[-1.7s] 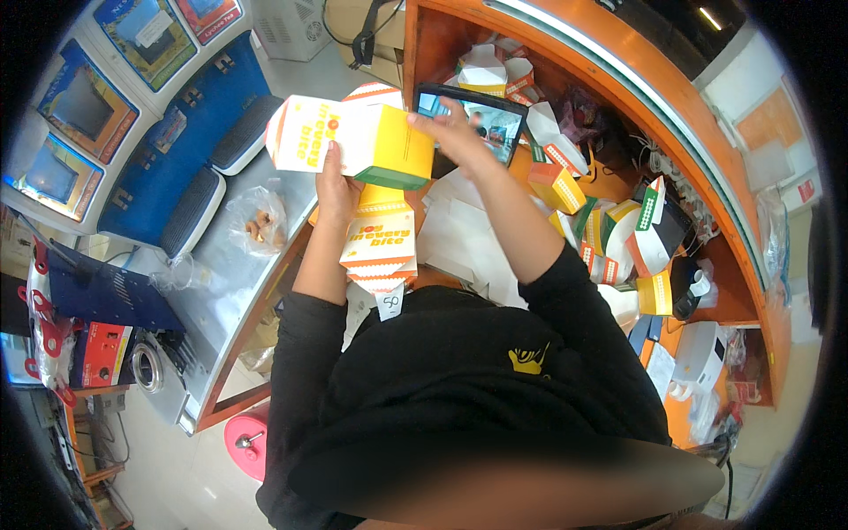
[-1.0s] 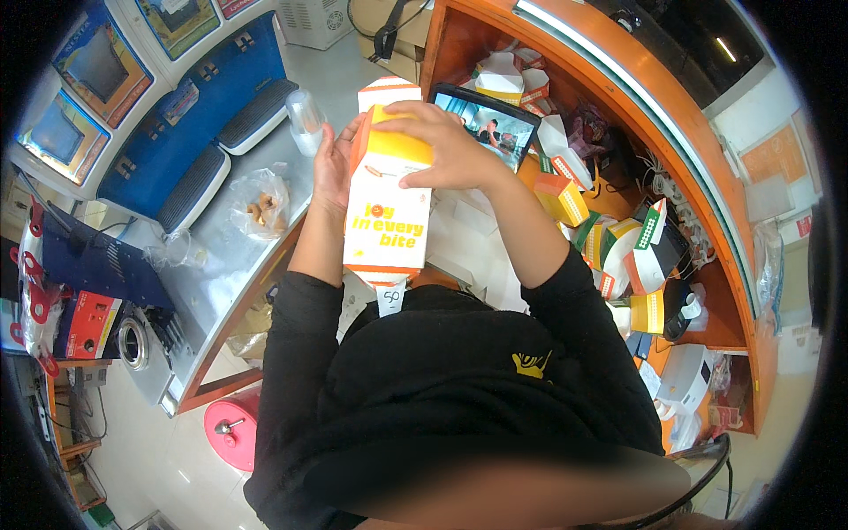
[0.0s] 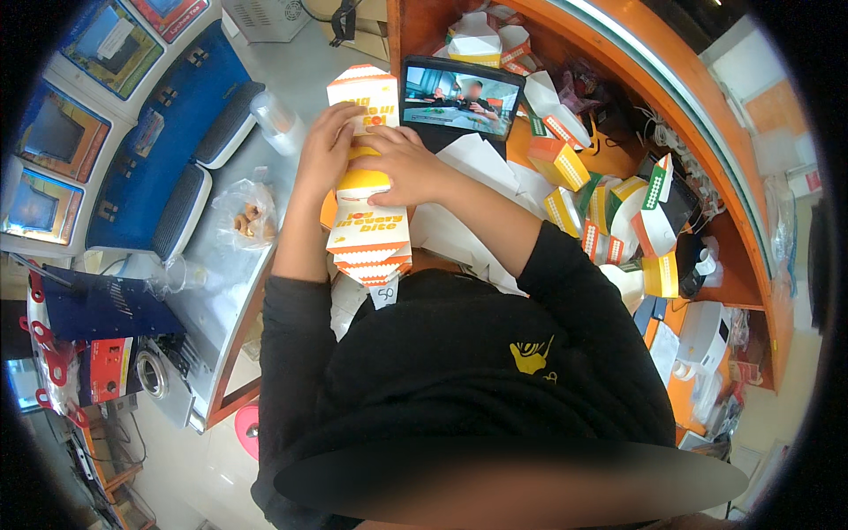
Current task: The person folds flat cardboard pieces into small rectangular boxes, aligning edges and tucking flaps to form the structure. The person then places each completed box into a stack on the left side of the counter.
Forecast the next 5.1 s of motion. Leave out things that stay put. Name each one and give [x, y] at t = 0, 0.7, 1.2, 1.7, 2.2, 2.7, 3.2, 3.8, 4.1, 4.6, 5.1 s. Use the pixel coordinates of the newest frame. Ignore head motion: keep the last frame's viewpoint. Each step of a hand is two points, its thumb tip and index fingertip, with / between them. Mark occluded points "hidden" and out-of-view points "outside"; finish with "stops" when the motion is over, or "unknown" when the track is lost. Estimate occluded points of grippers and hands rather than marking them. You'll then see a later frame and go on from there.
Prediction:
yellow and white burger box: [366, 175] [373, 171] [375, 160] hidden hidden hidden hidden hidden hidden hidden hidden
yellow and white burger box: [558, 162] [558, 162] [554, 124] [367, 133] [362, 163] [367, 168] [371, 166] [371, 166] hidden hidden hidden
yellow and white burger box: [564, 212] [564, 212] [564, 212] [564, 212] [564, 212] [564, 212] [565, 199] [430, 208] [365, 160] [363, 167] [373, 165]
left hand: [353, 130]/[358, 113] [374, 121]/[367, 126] [364, 112]/[373, 104] [287, 117]/[322, 98] [344, 124]/[331, 106] [343, 124]/[353, 123] [349, 129]/[352, 120] [327, 134]/[339, 126] [314, 140]/[328, 123] [338, 158]/[335, 144] [366, 170]/[355, 133]
right hand: [376, 201]/[349, 169] [397, 230]/[382, 194] [544, 151]/[545, 131] [391, 133]/[397, 139] [375, 156]/[386, 117] [395, 156]/[408, 134] [552, 203]/[562, 187] [502, 124]/[446, 97] [352, 99]/[350, 110] [337, 135]/[353, 136] [370, 134]/[371, 133]

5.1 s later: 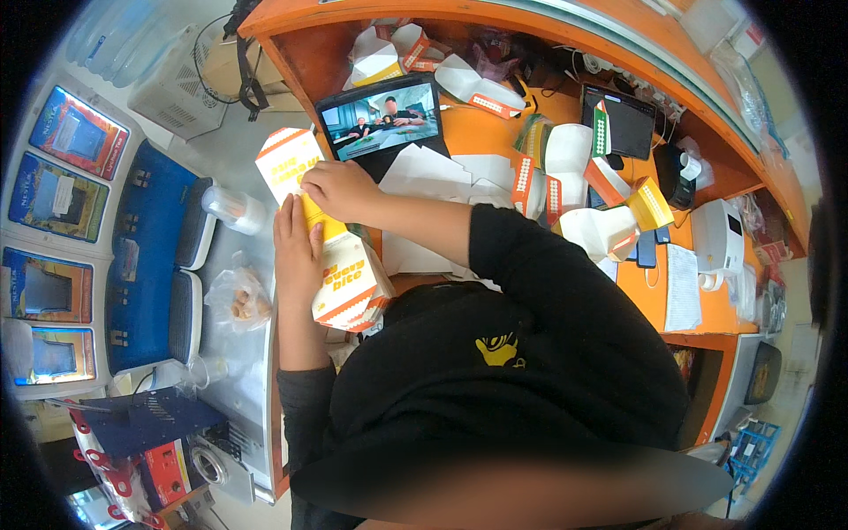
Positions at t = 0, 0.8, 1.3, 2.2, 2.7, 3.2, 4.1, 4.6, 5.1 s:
yellow and white burger box: [566, 166] [530, 126] [315, 232] [284, 240] [297, 226] [304, 222] [318, 219] [291, 227] [291, 227]
yellow and white burger box: [530, 156] [530, 156] [530, 156] [530, 156] [530, 156] [530, 156] [530, 156] [526, 148] [326, 270]
left hand: [318, 225]/[295, 197] [319, 230]/[299, 196] [259, 232]/[275, 201] [285, 237]/[267, 209] [310, 216]/[281, 202] [288, 169]/[288, 171] [311, 195]/[307, 176] [302, 199]/[304, 179] [261, 230]/[286, 191]
right hand: [309, 192]/[310, 190] [544, 133]/[546, 117] [308, 215]/[301, 216] [340, 252]/[284, 202] [341, 245]/[294, 196] [341, 253]/[297, 202] [360, 187]/[358, 158] [527, 194]/[541, 171] [440, 121]/[432, 120]

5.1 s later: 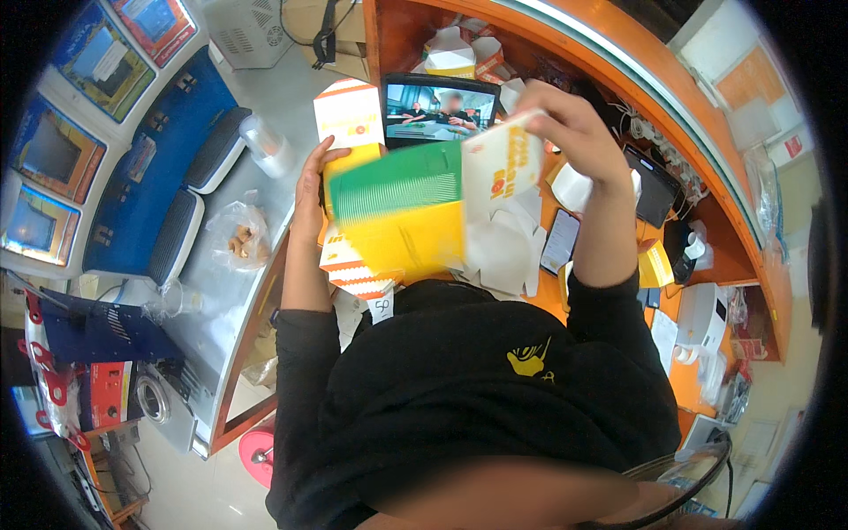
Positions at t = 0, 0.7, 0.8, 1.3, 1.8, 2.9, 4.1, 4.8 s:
yellow and white burger box: [411, 205] [353, 181] [352, 177] [356, 176] [356, 172] [357, 170] [363, 181] [363, 181]
yellow and white burger box: [571, 187] [571, 187] [571, 187] [571, 187] [571, 187] [571, 187] [526, 102] [351, 142]
left hand: [302, 167]/[335, 142] [338, 163]/[321, 141] [336, 159]/[323, 143] [326, 153]/[330, 147] [292, 157]/[325, 149] [335, 164]/[331, 153] [349, 176]/[345, 150] [314, 143]/[328, 139]
right hand: [522, 126]/[512, 122] [322, 113]/[313, 120] [319, 111]/[310, 114] [352, 104]/[370, 82] [330, 81]/[309, 89] [316, 229]/[304, 205] [528, 155]/[558, 139] [378, 202]/[390, 189]

